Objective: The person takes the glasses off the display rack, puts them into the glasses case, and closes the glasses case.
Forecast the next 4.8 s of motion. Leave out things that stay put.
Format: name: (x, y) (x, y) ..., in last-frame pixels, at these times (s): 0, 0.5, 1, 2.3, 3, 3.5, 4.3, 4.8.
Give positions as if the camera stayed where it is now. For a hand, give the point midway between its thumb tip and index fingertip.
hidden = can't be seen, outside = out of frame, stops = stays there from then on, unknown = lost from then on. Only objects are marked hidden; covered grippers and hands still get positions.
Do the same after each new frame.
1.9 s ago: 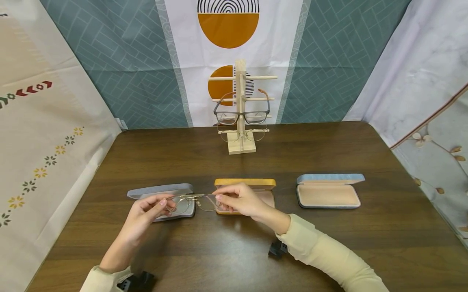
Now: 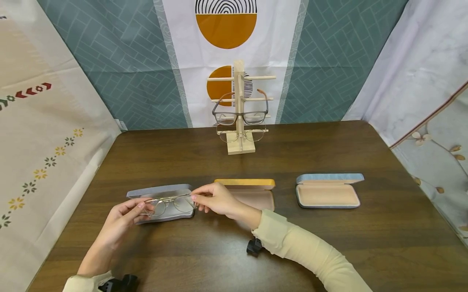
left hand: (144, 203) (141, 203) (137, 204) (139, 206) (141, 207) (133, 203) (128, 192) (131, 194)
right hand: (188, 198) (183, 200) (181, 201) (183, 202) (183, 204) (187, 199) (183, 185) (181, 187)

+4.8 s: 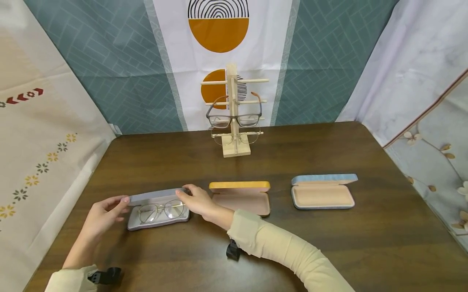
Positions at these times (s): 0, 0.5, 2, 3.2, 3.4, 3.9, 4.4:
left hand: (125, 198) (126, 199) (126, 204) (125, 211) (125, 212) (125, 213) (127, 216)
right hand: (176, 190) (175, 193) (175, 196) (175, 202) stops

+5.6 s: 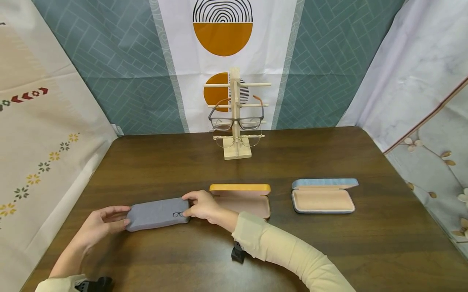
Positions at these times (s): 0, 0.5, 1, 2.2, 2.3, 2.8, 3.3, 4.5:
left hand: (126, 215) (125, 209) (132, 205) (150, 194) (154, 192) (163, 181) (166, 170) (178, 145)
right hand: (179, 208) (181, 205) (181, 203) (195, 194) (198, 192) (208, 179) (217, 168) (236, 139)

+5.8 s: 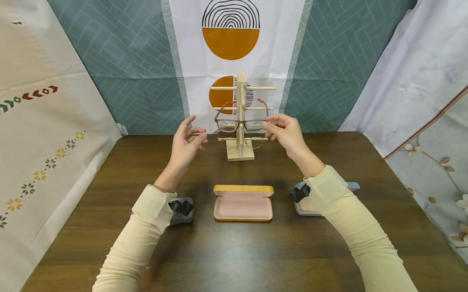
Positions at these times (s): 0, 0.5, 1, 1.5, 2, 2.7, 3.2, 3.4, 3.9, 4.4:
left hand: (197, 124) (201, 117) (206, 111) (212, 113) stops
right hand: (262, 122) (267, 116) (269, 113) (267, 114) stops

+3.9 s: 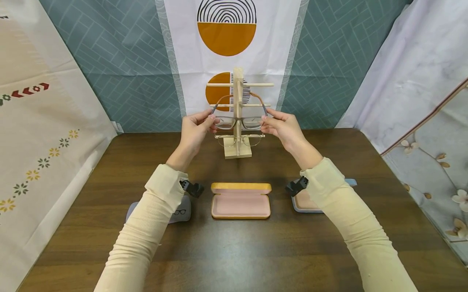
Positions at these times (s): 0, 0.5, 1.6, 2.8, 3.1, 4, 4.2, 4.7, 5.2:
dark-framed glasses with orange temple tips: (238, 120) (238, 122) (238, 126) (237, 135) (236, 137) (237, 145) (237, 147) (238, 152) (239, 156)
left hand: (212, 112) (210, 113) (209, 117) (206, 125) (205, 129) (205, 137) (206, 139) (207, 144) (208, 148)
right hand: (262, 112) (262, 113) (263, 117) (263, 127) (262, 129) (264, 136) (264, 138) (265, 143) (264, 147)

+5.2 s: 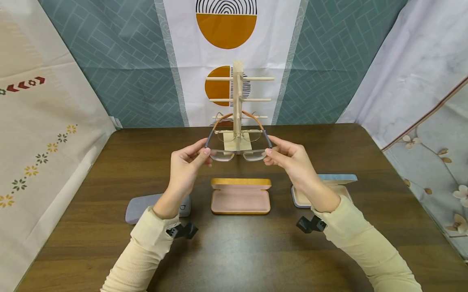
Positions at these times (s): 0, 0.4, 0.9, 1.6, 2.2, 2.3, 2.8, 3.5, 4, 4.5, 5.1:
dark-framed glasses with orange temple tips: (238, 152) (239, 156) (238, 159) (239, 166) (241, 170) (241, 171) (241, 177) (241, 181) stops
left hand: (207, 144) (207, 148) (208, 152) (208, 158) (209, 162) (210, 163) (209, 169) (209, 173) (211, 174) stops
right hand: (265, 143) (265, 147) (265, 150) (265, 157) (268, 161) (268, 162) (267, 169) (266, 172) stops

